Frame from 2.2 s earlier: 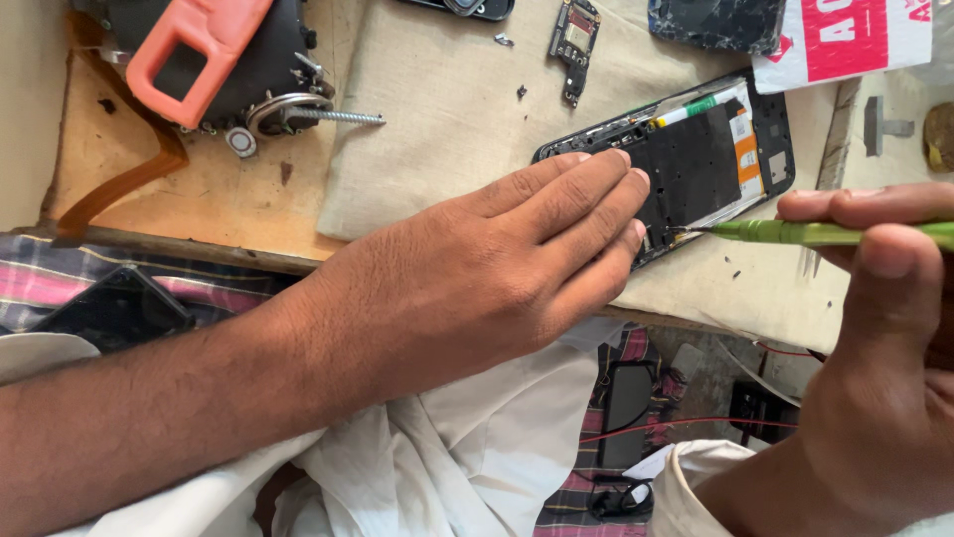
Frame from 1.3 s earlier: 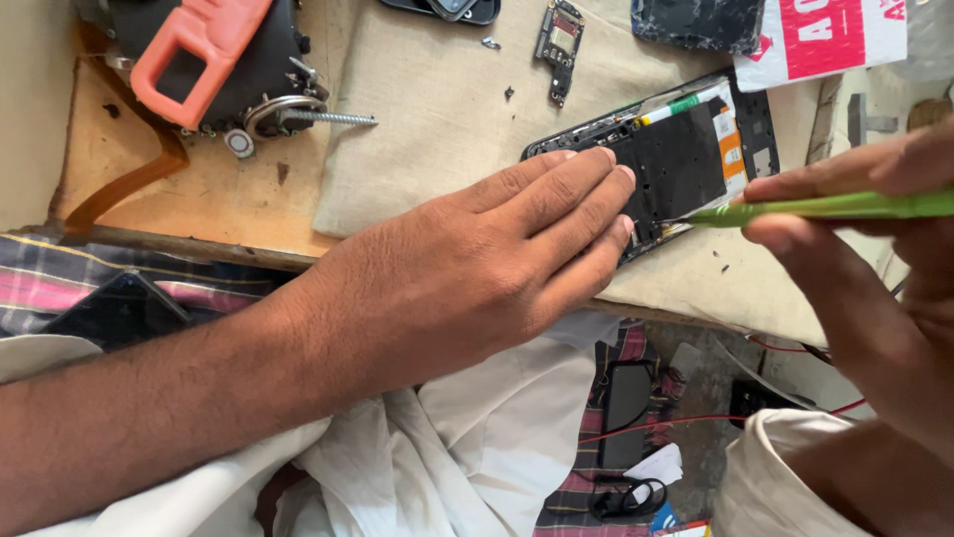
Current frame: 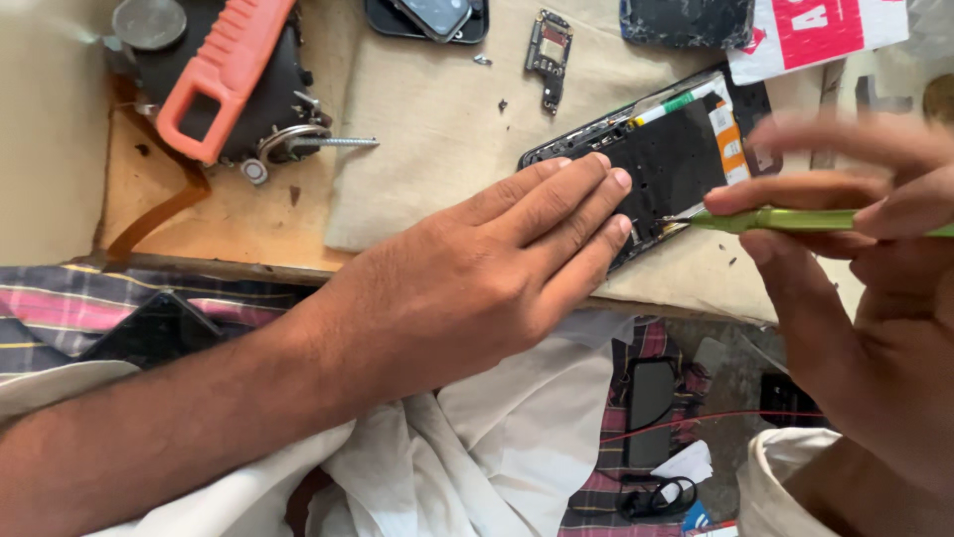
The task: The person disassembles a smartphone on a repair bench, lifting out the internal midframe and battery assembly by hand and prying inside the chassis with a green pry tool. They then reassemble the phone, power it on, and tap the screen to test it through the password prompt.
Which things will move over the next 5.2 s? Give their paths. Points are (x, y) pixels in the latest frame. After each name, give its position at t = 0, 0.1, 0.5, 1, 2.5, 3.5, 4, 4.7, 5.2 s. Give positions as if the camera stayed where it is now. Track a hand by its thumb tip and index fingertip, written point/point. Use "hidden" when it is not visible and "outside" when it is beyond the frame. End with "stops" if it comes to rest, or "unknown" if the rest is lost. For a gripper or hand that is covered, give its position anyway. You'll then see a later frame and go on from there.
green precision screwdriver: (820, 221) (828, 215) (828, 218) (810, 197) (794, 239) (648, 105) (646, 92) (711, 302) (719, 306)
left hand: (543, 269)/(606, 208) (543, 269)/(607, 209) (547, 263)/(612, 208) (546, 269)/(611, 202) (546, 272)/(614, 201) (553, 275)/(609, 207) (550, 274)/(612, 202) (566, 280)/(584, 245) (569, 280)/(586, 249)
right hand: (748, 210)/(848, 179) (741, 211)/(839, 178) (744, 211)/(837, 184) (762, 210)/(861, 187) (712, 218)/(706, 203) (560, 109)/(550, 87) (574, 88)/(571, 69) (650, 253)/(657, 239) (664, 265)/(675, 234)

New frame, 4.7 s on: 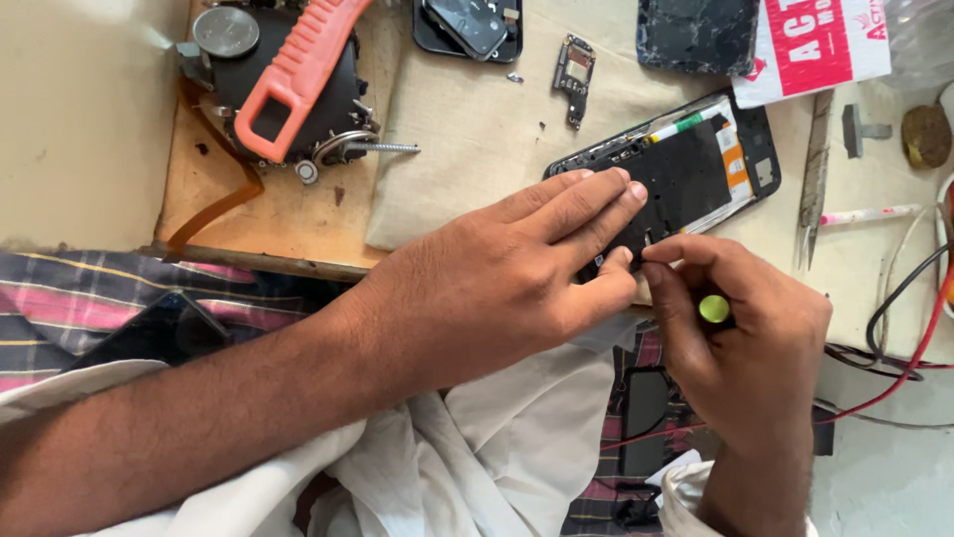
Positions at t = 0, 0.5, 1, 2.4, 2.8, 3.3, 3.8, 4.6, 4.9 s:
green precision screwdriver: (714, 309) (721, 313) (868, 290) (782, 264) (804, 252) (799, 230) (741, 245) hidden hidden
left hand: (580, 285)/(598, 252) (584, 285)/(601, 256) (580, 285)/(598, 256) (584, 279)/(597, 254) (580, 283)/(599, 254) (570, 295)/(598, 256) (554, 295)/(595, 252) (573, 206)/(642, 171) (569, 217)/(617, 196)
right hand: (656, 263)/(663, 249) (669, 274)/(680, 245) (848, 271)/(849, 264) (754, 273)/(864, 261) (729, 282)/(768, 247) (703, 231)/(853, 181) (708, 276)/(815, 235) (590, 166)/(612, 132) (623, 185)/(638, 143)

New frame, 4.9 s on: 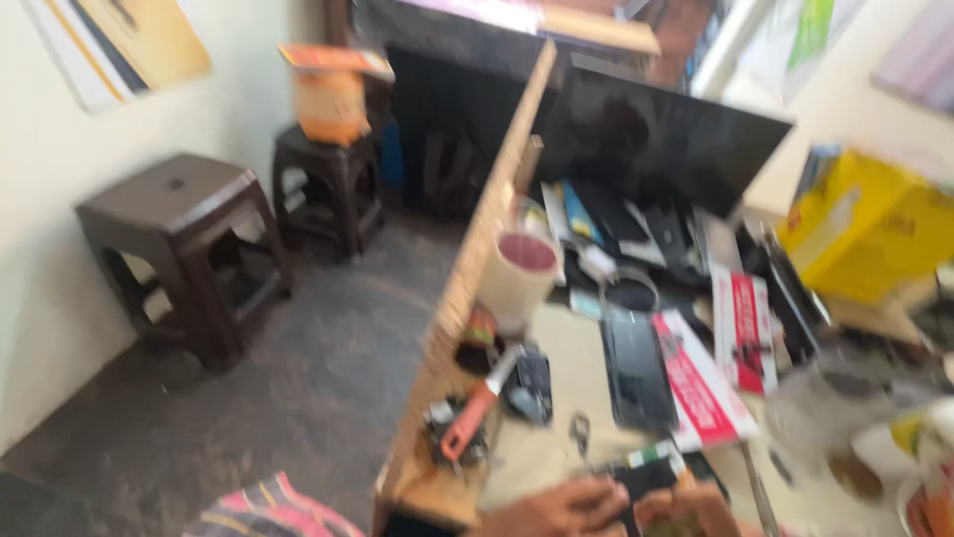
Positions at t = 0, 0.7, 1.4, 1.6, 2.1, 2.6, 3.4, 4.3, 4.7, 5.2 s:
black smartphone: (653, 482) (653, 482) (653, 482) (653, 482) (644, 483) (651, 412) (653, 425) (646, 427) (645, 430) (638, 435)
green precision screwdriver: hidden outside (862, 527) (787, 498) outside stops
left hand: (609, 531)/(640, 515) outside outside/(605, 507) outside/(599, 489) (627, 529)/(610, 467) (633, 425)/(629, 378) (617, 436)/(604, 370) (613, 447)/(593, 373) (612, 447)/(591, 372) (610, 446)/(595, 379)
right hand: (644, 507)/(642, 475) outside/(723, 536) (847, 511)/(905, 536) outside (683, 505)/(656, 456) (682, 420)/(670, 393) (702, 433)/(660, 399) (701, 435)/(649, 396) (701, 435)/(646, 394) (692, 433)/(630, 397)

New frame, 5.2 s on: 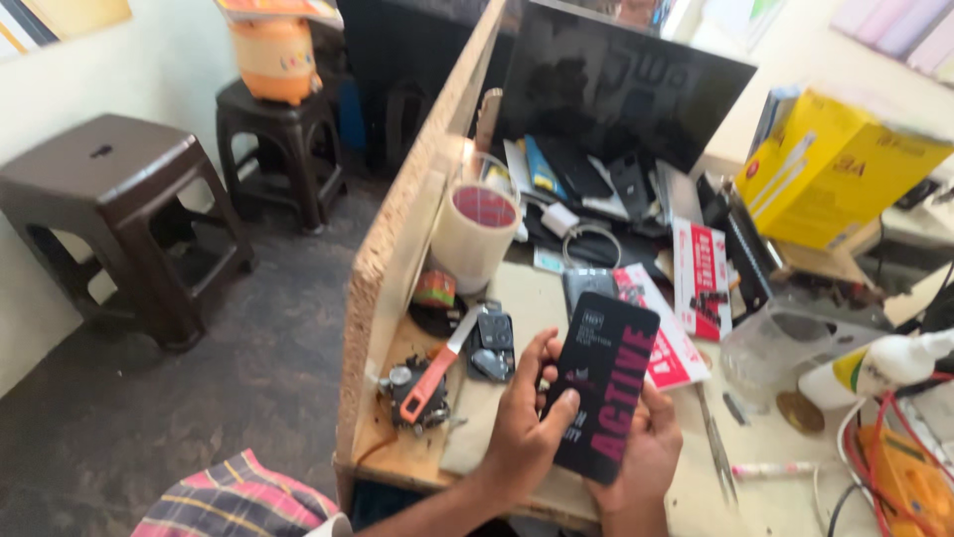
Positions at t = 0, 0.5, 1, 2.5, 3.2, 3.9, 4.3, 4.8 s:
black smartphone: (599, 386) (596, 384) (601, 383) (566, 398) (556, 338) (597, 387) (604, 390) (614, 396)
red charging cable: (857, 477) (857, 477) (857, 477) (857, 477) outside outside outside outside
left hand: (572, 399)/(556, 335) (569, 395)/(555, 331) (570, 399)/(557, 336) (562, 388)/(567, 374) (558, 328)/(550, 314) (591, 346)/(607, 329) (595, 354)/(596, 330) (608, 362)/(607, 337)
right hand: (650, 381)/(592, 351) (647, 376)/(587, 349) (648, 379)/(594, 347) (629, 385)/(584, 352) outside outside outside outside

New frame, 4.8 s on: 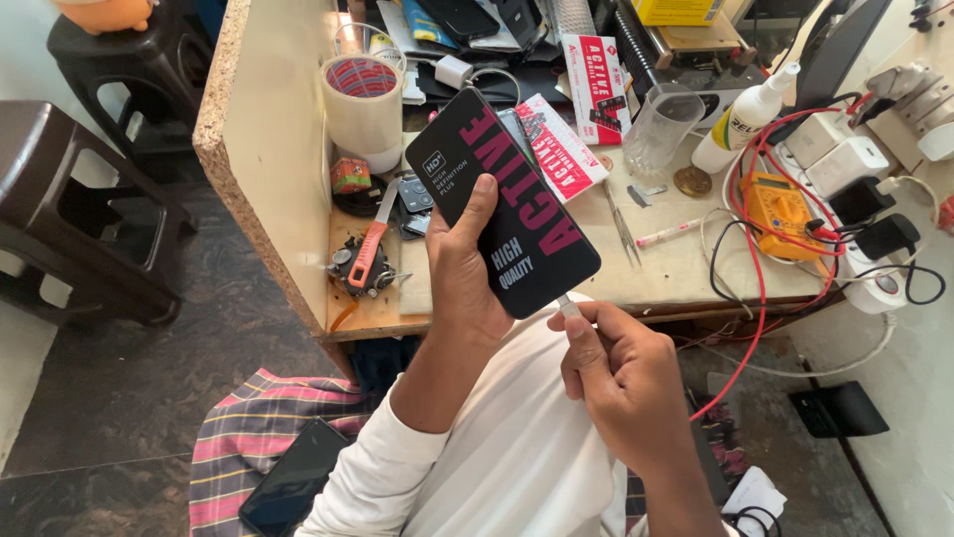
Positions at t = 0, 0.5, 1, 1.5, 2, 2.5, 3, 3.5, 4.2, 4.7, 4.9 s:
black smartphone: (502, 203) (505, 209) (509, 221) (499, 224) (499, 221) (499, 219) (579, 266) (601, 277) (579, 267) (578, 274) (575, 276)
red charging cable: (745, 358) (751, 352) (753, 347) (755, 372) (752, 382) (747, 342) (756, 329) stops
left hand: (487, 176)/(487, 157) (489, 187)/(495, 168) (497, 199)/(498, 180) (491, 198)/(493, 183) (491, 196)/(487, 183) (454, 196)/(479, 178) (485, 223)/(562, 223) (520, 223)/(589, 228) (543, 228)/(578, 230) (542, 227)/(572, 228) (572, 247)/(579, 230)
right hand: (569, 318)/(550, 331) (566, 326)/(548, 336) (563, 336)/(557, 311) (552, 344)/(561, 324) (554, 333)/(567, 317) (647, 385)/(652, 360) (630, 316)/(656, 250) (710, 340)/(676, 261) (713, 314)/(658, 253) (696, 330)/(662, 262) (697, 334)/(660, 266)

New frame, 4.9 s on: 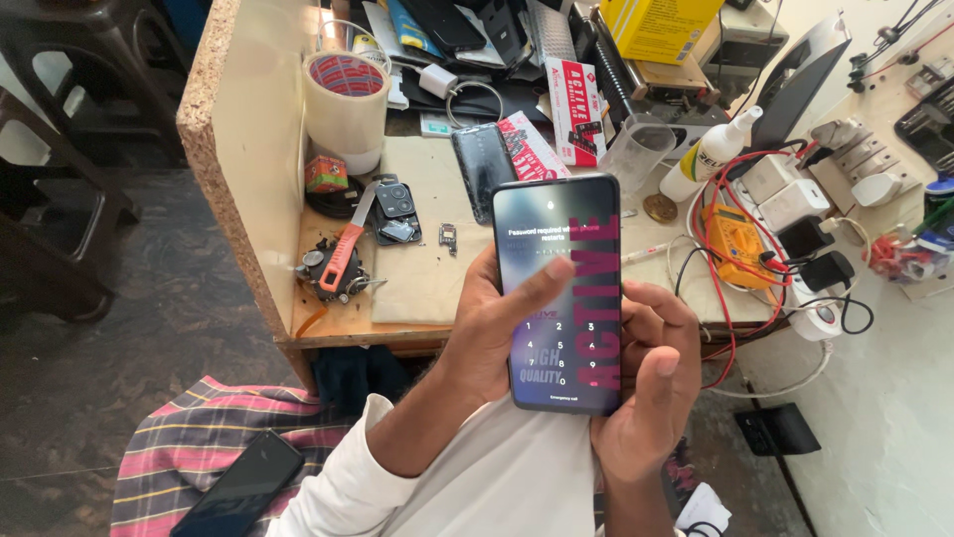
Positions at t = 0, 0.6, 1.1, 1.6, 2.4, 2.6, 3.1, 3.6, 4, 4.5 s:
left hand: (558, 264)/(563, 248) (560, 271)/(567, 254) (474, 231)/(567, 237) (477, 232)/(576, 243) (483, 224)/(574, 235) (489, 219)/(575, 230) (493, 212)/(559, 213) (484, 221)/(576, 232) (490, 224)/(583, 239) (485, 228)/(587, 244)
right hand: (676, 355)/(638, 287) (678, 354)/(635, 293) (679, 348)/(636, 295) (675, 359)/(633, 303) (675, 350)/(632, 294) (674, 328)/(625, 278) (673, 298)/(608, 254) (669, 327)/(637, 278) (690, 352)/(643, 295) (669, 347)/(639, 296)

